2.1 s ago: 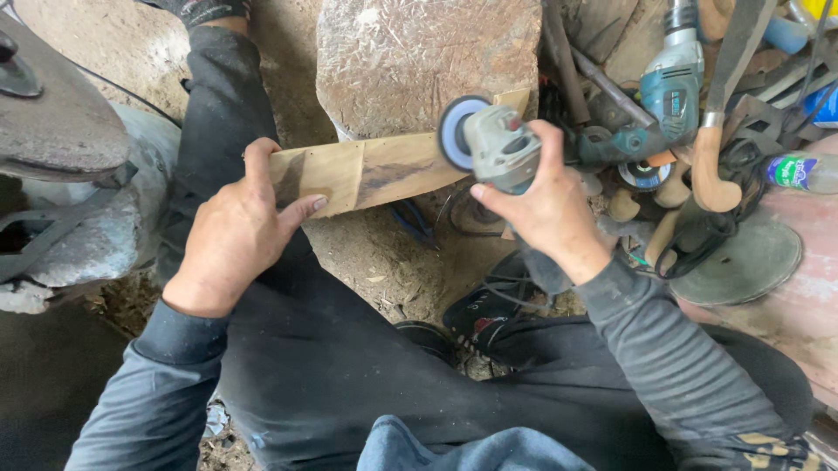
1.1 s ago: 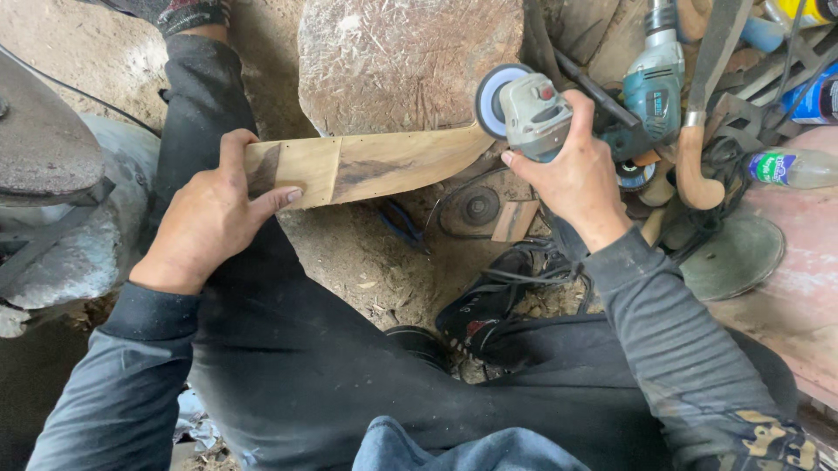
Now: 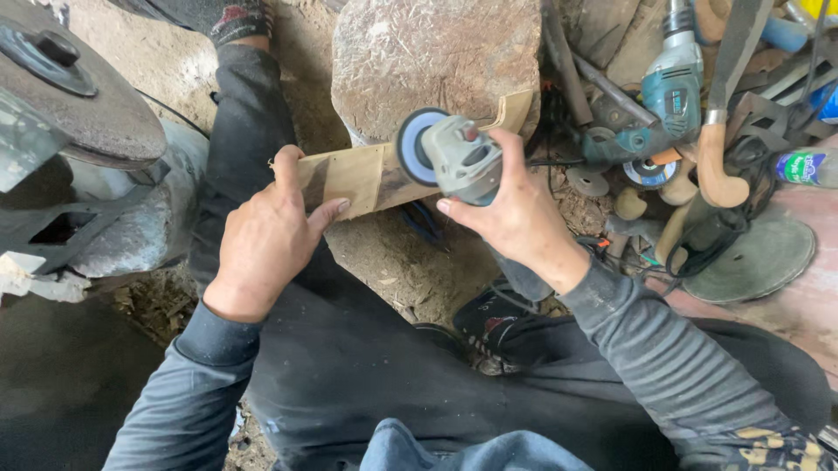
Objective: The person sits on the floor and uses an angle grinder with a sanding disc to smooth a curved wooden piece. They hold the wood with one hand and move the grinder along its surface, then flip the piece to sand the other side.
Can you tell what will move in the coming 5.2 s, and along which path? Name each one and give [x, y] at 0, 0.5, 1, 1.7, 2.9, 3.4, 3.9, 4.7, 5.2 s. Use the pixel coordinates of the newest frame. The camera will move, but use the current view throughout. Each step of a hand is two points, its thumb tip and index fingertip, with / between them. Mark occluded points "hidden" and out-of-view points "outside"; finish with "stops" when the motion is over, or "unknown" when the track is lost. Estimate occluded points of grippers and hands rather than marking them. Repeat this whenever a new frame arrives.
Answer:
angle grinder with sanding disc: [469, 171] [534, 148] [589, 99] [514, 219] [477, 276] [516, 239] [548, 218] [564, 183] [493, 252]
curved wooden sheath piece: [395, 173] [404, 161] [406, 155] [425, 188] [437, 197] stops
left hand: [344, 203]/[293, 157] [332, 187]/[290, 138] [330, 173]/[294, 134] [360, 227]/[318, 195] [380, 249]/[334, 225] stops
right hand: [446, 205]/[491, 133] [505, 173]/[558, 115] [550, 119]/[613, 71] [490, 243]/[535, 185] [463, 299]/[502, 235] [493, 265]/[542, 208] [510, 243]/[566, 190] [532, 208]/[589, 160] [474, 280]/[515, 221]

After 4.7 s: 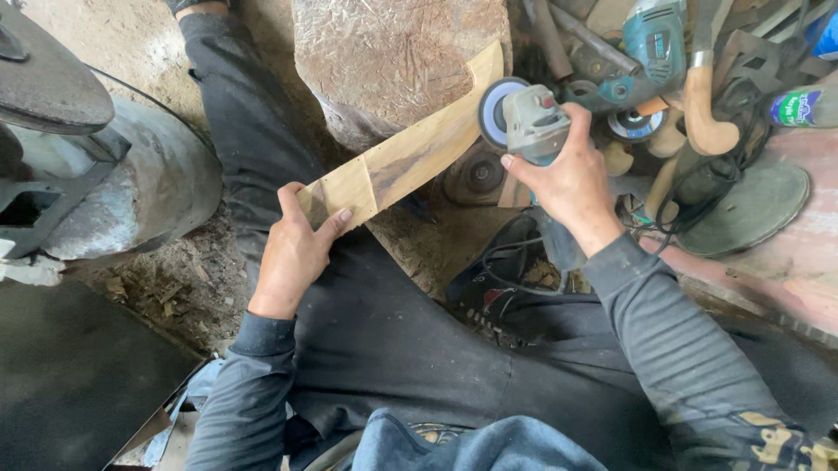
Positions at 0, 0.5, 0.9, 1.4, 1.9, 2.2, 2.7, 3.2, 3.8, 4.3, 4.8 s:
angle grinder with sanding disc: [538, 136] [466, 211] [493, 186] [545, 99] [553, 65] [524, 139] [468, 191] [542, 94] [550, 39] [498, 168] [487, 183]
curved wooden sheath piece: [406, 157] [403, 159] [402, 154] [392, 146] [390, 140] [394, 146] [391, 149] [386, 133] [385, 130] [396, 145] [398, 145]
left hand: [345, 212]/[301, 190] [348, 213]/[302, 188] [340, 204]/[294, 180] [323, 188]/[282, 163] [319, 181]/[279, 156] [327, 191]/[283, 161] [326, 193]/[285, 166] [315, 170]/[276, 141] [309, 162]/[273, 132] [331, 191]/[287, 163] [334, 195]/[287, 169]
right hand: [507, 165]/[563, 109] [448, 241]/[486, 177] [470, 214]/[515, 154] [510, 122]/[570, 67] [510, 82]/[572, 29] [491, 161]/[549, 99] [450, 218]/[491, 153] [505, 119]/[568, 59] [513, 62]/[573, 6] [470, 195]/[518, 132] [464, 208]/[509, 147]

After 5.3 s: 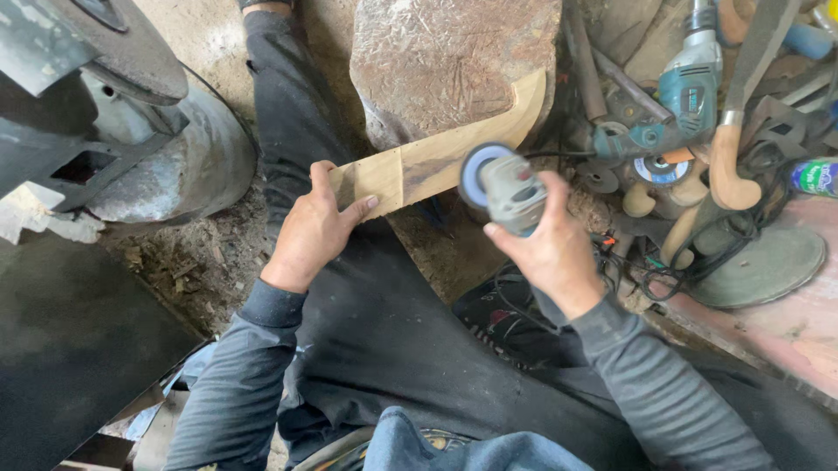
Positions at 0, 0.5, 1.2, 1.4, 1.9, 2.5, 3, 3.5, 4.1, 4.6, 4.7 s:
angle grinder with sanding disc: [516, 205] [510, 214] [588, 114] [600, 74] [559, 138] [494, 169] [550, 140] [592, 73] [566, 104] [502, 130] [521, 129]
curved wooden sheath piece: [439, 161] [436, 161] [426, 145] [425, 143] [437, 152] [421, 164] [433, 153] [429, 139] stops
left hand: [372, 200]/[332, 171] [369, 198]/[330, 168] [356, 170]/[321, 135] [351, 169]/[317, 134] [366, 192]/[320, 152] [374, 199]/[327, 163] [365, 192]/[320, 151] [356, 172]/[316, 125] [357, 161]/[314, 113] stops
right hand: [491, 226]/[542, 172] [484, 236]/[533, 183] [550, 130]/[615, 86] [564, 92]/[627, 50] [528, 161]/[587, 111] [466, 198]/[516, 134] [518, 161]/[577, 109] [552, 94]/[617, 43] [530, 128]/[591, 72] [473, 160]/[528, 93] [488, 154]/[545, 91]

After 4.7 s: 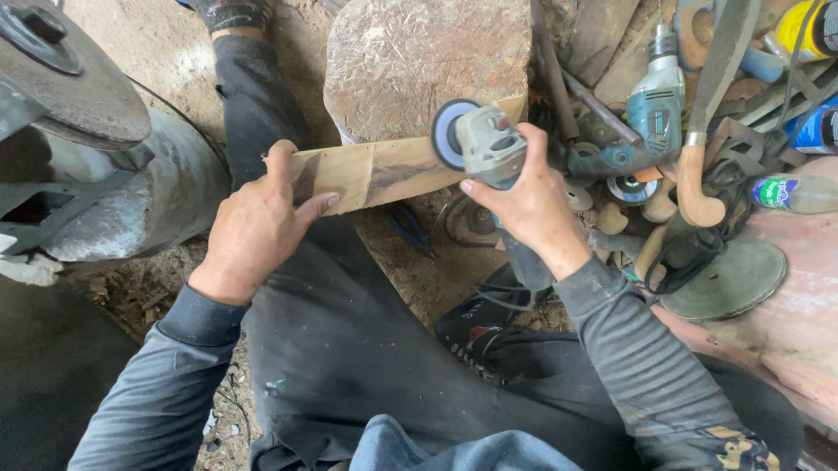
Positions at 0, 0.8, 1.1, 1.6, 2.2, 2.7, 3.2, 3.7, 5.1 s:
angle grinder with sanding disc: [496, 158] [550, 95] [547, 116] [483, 164] [525, 149] [564, 85] [564, 119] [496, 209] [474, 209]
curved wooden sheath piece: [403, 167] [401, 158] [402, 161] [404, 168] [403, 165] [403, 158] [403, 166] [405, 172] [402, 190]
left hand: [333, 197]/[287, 151] [326, 185]/[285, 136] [328, 186]/[284, 138] [334, 196]/[286, 149] [329, 191]/[286, 143] [328, 184]/[287, 133] [339, 187]/[304, 151] [342, 196]/[306, 162] [351, 223]/[300, 189]
right hand: [464, 184]/[518, 122] [517, 119]/[574, 67] [515, 139]/[572, 87] [452, 189]/[505, 124] [491, 168]/[549, 111] [527, 106]/[587, 57] [527, 134]/[587, 90] [464, 225]/[518, 167] [448, 234]/[498, 174]

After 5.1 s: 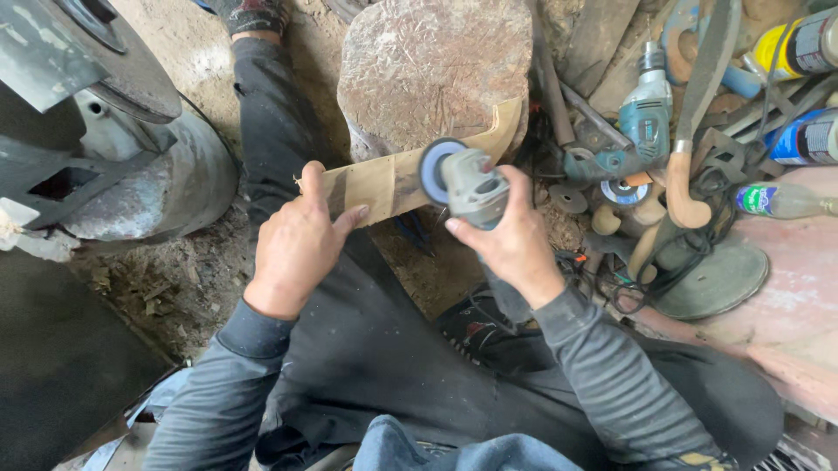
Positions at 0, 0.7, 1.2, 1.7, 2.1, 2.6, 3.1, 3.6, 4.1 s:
angle grinder with sanding disc: [479, 199] [492, 205] [483, 220] [465, 237] [532, 198] [517, 188] [567, 105] [561, 124] [481, 210]
curved wooden sheath piece: [412, 179] [419, 180] [420, 178] [417, 175] [422, 172] [412, 162] [406, 151] [408, 152] [413, 167]
left hand: [363, 209]/[316, 175] [368, 213]/[318, 179] [363, 211]/[316, 176] [361, 212]/[317, 180] [355, 207]/[316, 176] [346, 187]/[312, 155] [339, 167]/[308, 132] [341, 167]/[308, 128] [351, 194]/[312, 159]
right hand: [455, 222]/[502, 167] [461, 230]/[510, 176] [459, 241]/[508, 187] [446, 259]/[492, 202] [494, 214]/[549, 169] [486, 205]/[539, 154] [532, 119]/[588, 79] [527, 140]/[582, 97] [454, 230]/[504, 177]

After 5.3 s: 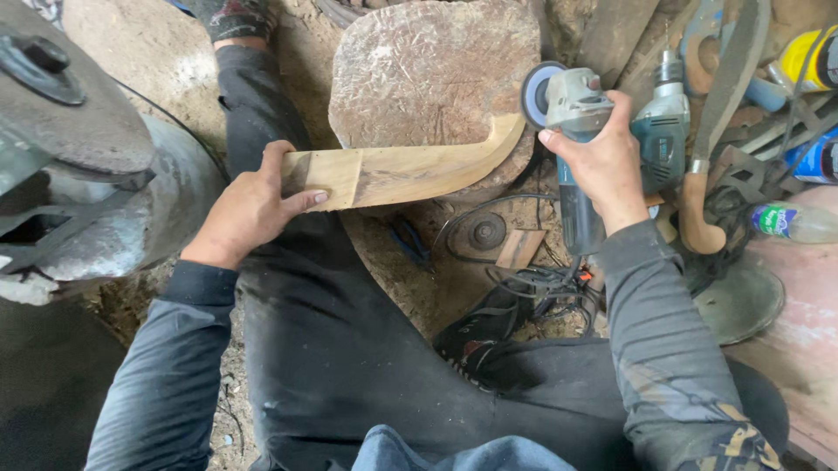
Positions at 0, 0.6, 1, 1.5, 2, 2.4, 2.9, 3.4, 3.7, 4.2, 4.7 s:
angle grinder with sanding disc: [579, 119] [496, 204] [484, 209] [485, 210] [557, 145] [568, 133] [475, 204] [558, 196] [609, 241] [652, 248] [725, 258]
curved wooden sheath piece: [405, 174] [414, 197] [405, 205] [408, 200] [411, 190] [412, 191] [404, 206] [416, 186] [431, 131] [480, 137] [503, 178]
left hand: [326, 194]/[291, 143] [345, 232]/[293, 190] [350, 238]/[295, 193] [345, 235]/[295, 192] [338, 225]/[290, 180] [341, 227]/[293, 183] [349, 239]/[297, 195] [351, 228]/[305, 200] [399, 199]/[381, 191] [450, 177]/[493, 129] [479, 216]/[485, 135]
right hand: [541, 138]/[603, 95] [466, 227]/[519, 167] [452, 239]/[501, 174] [456, 237]/[508, 174] [523, 167]/[581, 118] [528, 148]/[592, 102] [449, 234]/[499, 169] [519, 220]/[587, 172] [566, 251]/[651, 207] [605, 255]/[693, 225] [663, 262]/[782, 239]

